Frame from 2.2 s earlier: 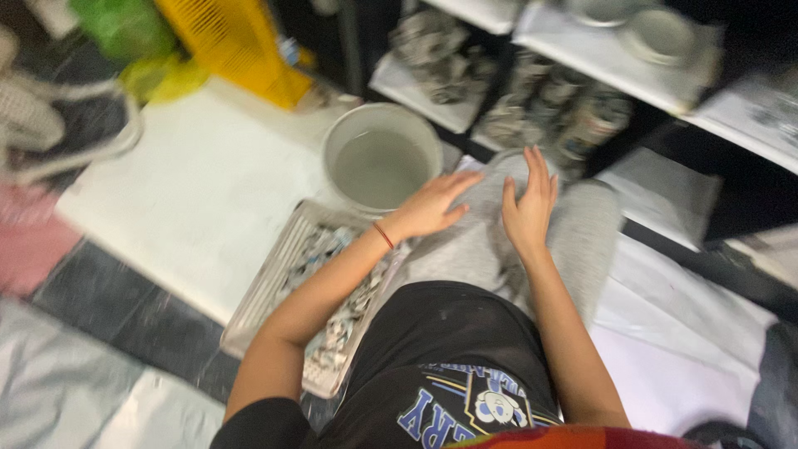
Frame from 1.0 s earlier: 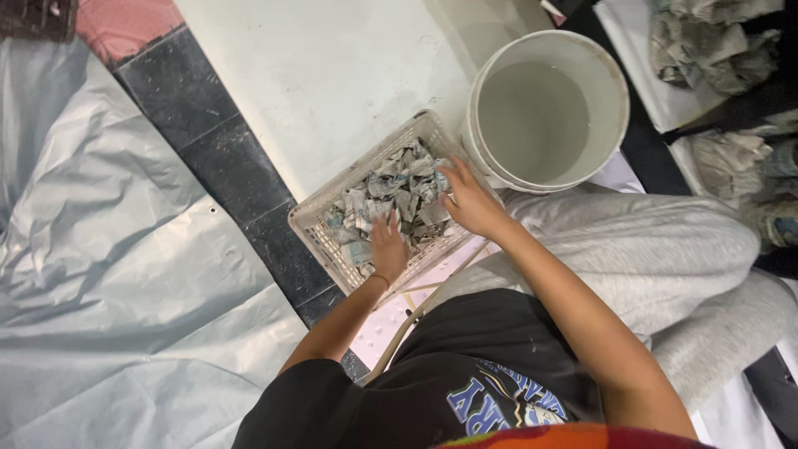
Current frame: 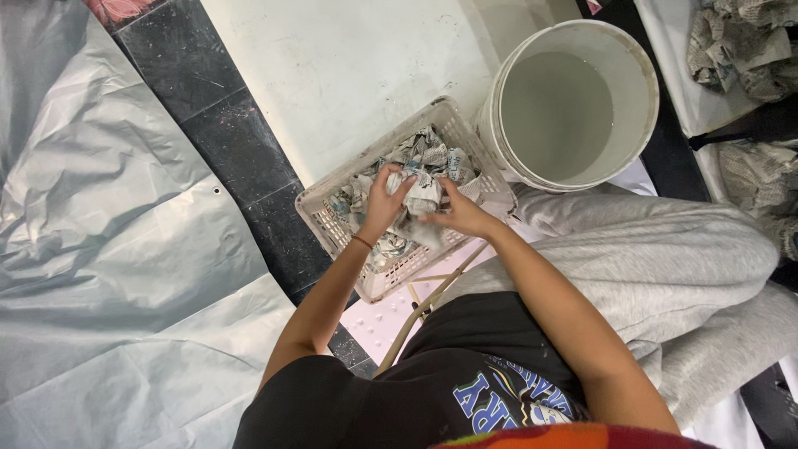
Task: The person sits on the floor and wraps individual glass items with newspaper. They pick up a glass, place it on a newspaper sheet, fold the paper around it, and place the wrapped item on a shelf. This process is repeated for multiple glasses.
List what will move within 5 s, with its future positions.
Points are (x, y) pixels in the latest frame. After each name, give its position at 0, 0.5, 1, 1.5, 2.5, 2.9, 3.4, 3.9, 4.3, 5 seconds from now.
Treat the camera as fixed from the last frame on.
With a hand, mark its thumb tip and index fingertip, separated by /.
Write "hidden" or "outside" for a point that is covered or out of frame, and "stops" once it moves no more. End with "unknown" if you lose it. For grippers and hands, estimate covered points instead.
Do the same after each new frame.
crumpled newspaper piece: (418, 192) (440, 169) (438, 178) (439, 195) (404, 233) hidden hidden hidden hidden hidden
left hand: (414, 178)/(404, 172) (443, 194)/(434, 179) (418, 171)/(414, 163) (431, 191)/(408, 168) (394, 229)/(394, 216) (399, 200)/(388, 174) (439, 212)/(437, 204) (373, 215)/(357, 202) (445, 214)/(468, 193) (412, 230)/(388, 203)
right hand: (423, 218)/(435, 178) (448, 176)/(452, 193) (469, 173)/(468, 177) (470, 180)/(476, 167) (460, 221)/(462, 208) (464, 221)/(468, 210) (486, 212)/(493, 204) (486, 211)/(491, 205) (483, 209)/(488, 203) (479, 210)/(481, 204)

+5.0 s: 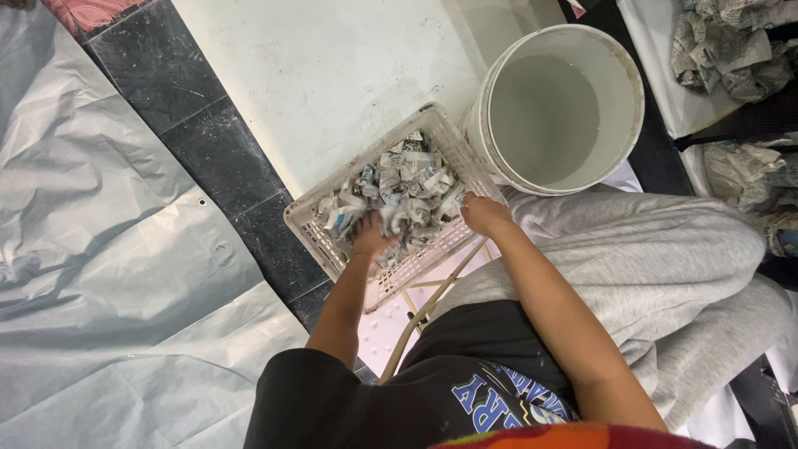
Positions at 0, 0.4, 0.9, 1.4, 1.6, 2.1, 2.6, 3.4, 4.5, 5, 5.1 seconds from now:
newspaper sheet with red headline: hidden hidden hidden hidden hidden hidden hidden hidden (449, 164) (543, 147) (585, 157)
pile of crumpled newspaper scraps: (397, 197) (395, 199) (396, 201) (383, 205) (380, 205) (382, 205) (388, 205) (388, 207) (408, 227) (545, 282) (545, 282)
left hand: (399, 230)/(375, 204) (389, 211)/(380, 205) (378, 198)/(364, 190) (418, 214)/(420, 193) (409, 212)/(409, 189) (417, 205)/(413, 197) (381, 226)/(375, 201) (386, 225)/(380, 226) (422, 221)/(395, 168) (453, 191)/(466, 154) (479, 181)/(517, 160)
right hand: (465, 208)/(467, 202) (464, 208)/(467, 203) (465, 206)/(468, 200) (474, 195)/(478, 187) (473, 196)/(477, 189) (474, 193)/(478, 186) (474, 195)/(479, 189) (476, 199)/(479, 194) (476, 172)/(478, 171) (638, 184)/(621, 176) (653, 201)/(652, 197)

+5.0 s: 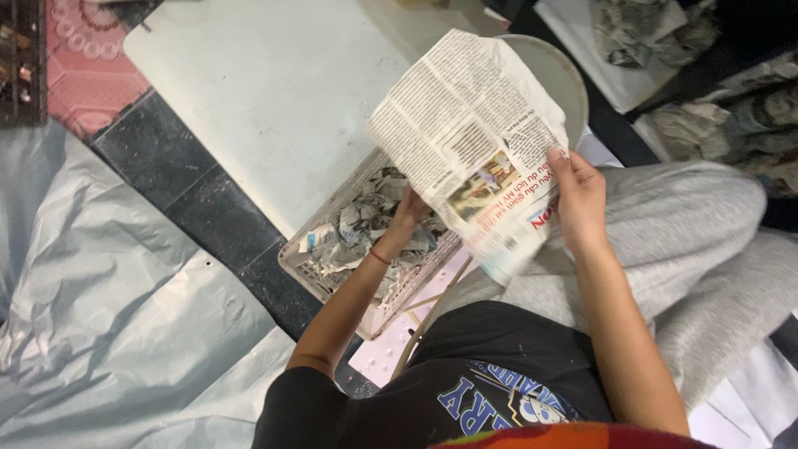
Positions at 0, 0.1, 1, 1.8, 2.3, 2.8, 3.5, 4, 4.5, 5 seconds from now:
newspaper sheet with red headline: (471, 147) (499, 146) (765, 322) outside outside outside outside outside (781, 415) (781, 411)
tall clear glass: hidden hidden hidden hidden hidden outside outside (781, 401) (731, 394) (713, 392)
left hand: (411, 207)/(418, 172) (422, 193)/(455, 164) (728, 273)/(778, 221) outside outside outside outside (756, 388)/outside (692, 368)/(765, 325) (714, 398)/(731, 385)
right hand: (550, 156)/(538, 153) (567, 167)/(568, 163) outside outside unknown

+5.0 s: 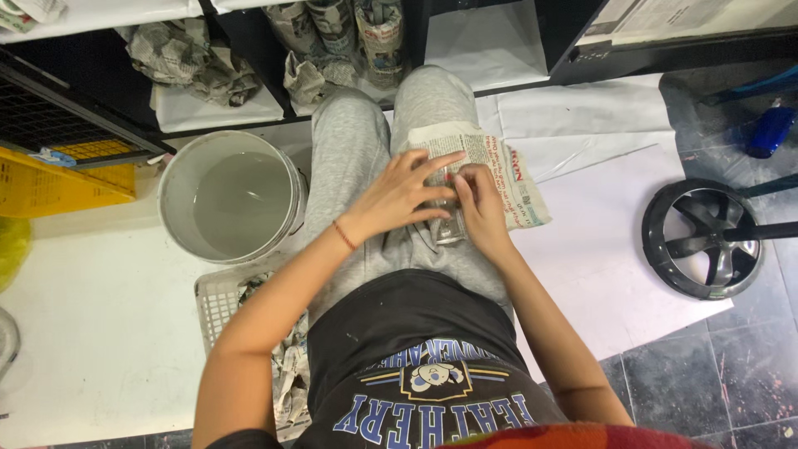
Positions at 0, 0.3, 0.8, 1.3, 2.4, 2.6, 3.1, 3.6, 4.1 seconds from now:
newspaper sheet with red headline: (480, 177) (471, 169) (428, 166) (422, 169) (427, 168) (425, 171) (431, 185) stops
left hand: (444, 220)/(445, 199) (459, 206)/(466, 188) (452, 202)/(440, 199) (449, 193)/(436, 184) (455, 223)/(462, 191) (449, 218)/(464, 195) (446, 235)/(455, 209) (456, 242)/(455, 202) (408, 237)/(404, 194)
right hand: (459, 181)/(459, 176) (444, 233)/(471, 203) (467, 221)/(471, 215) (445, 237)/(453, 208) (481, 173)/(492, 161) (471, 165)/(473, 167) (487, 180)/(489, 184) (503, 192)/(514, 181) (444, 241)/(453, 205)

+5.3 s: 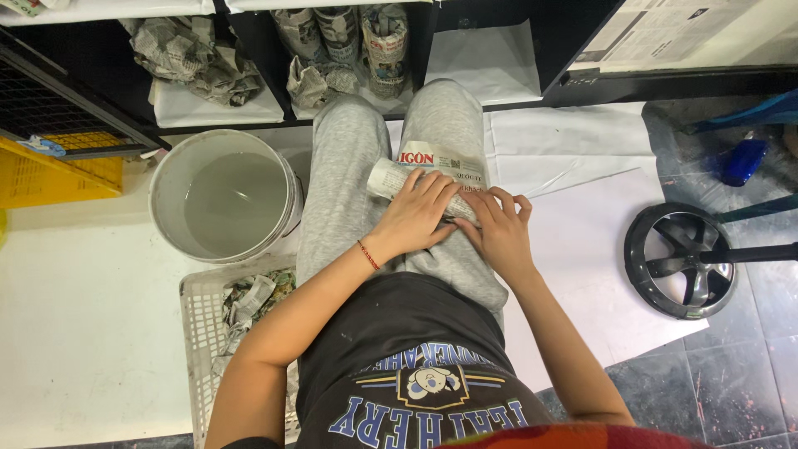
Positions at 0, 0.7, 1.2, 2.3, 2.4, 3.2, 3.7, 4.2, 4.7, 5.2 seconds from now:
newspaper sheet with red headline: (430, 177) (435, 172) (425, 200) (455, 267) (460, 267) (448, 274) (444, 250) (449, 252) (445, 241) (407, 211)
left hand: (454, 226)/(456, 184) (451, 213)/(454, 202) (453, 240)/(447, 215) (460, 294)/(465, 245) (463, 291)/(466, 239) (463, 296)/(472, 251) (459, 257)/(452, 223) (459, 255)/(447, 225) (450, 247)/(441, 212) (425, 246)/(416, 204)
right hand: (455, 223)/(466, 194) (458, 222)/(465, 205) (457, 251)/(492, 200) (472, 244)/(472, 241) (475, 243)/(475, 240) (464, 291)/(463, 280) (452, 263)/(465, 249) (473, 264)/(475, 230) (452, 255)/(455, 235) (410, 231)/(418, 167)

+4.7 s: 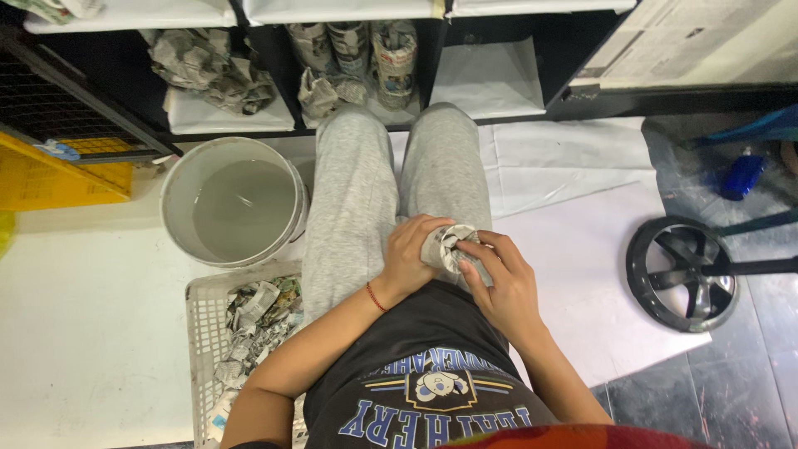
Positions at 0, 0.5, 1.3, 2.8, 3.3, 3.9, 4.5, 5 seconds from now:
newspaper sheet with red headline: (451, 249) (415, 219) (349, 74) outside outside outside (245, 108) (184, 118)
left hand: (455, 256)/(448, 222) (432, 255)/(423, 213) (371, 118)/(335, 62) (143, 27)/(100, 6) (119, 14)/outside (111, 21)/outside (178, 87)/(152, 67) (204, 123)/(172, 117)
right hand: (458, 264)/(461, 244) (418, 239)/(427, 178) (328, 110)/(342, 55) (136, 14)/outside (111, 7)/outside (111, 8)/outside (243, 134)/(247, 100) (207, 141)/(194, 108)

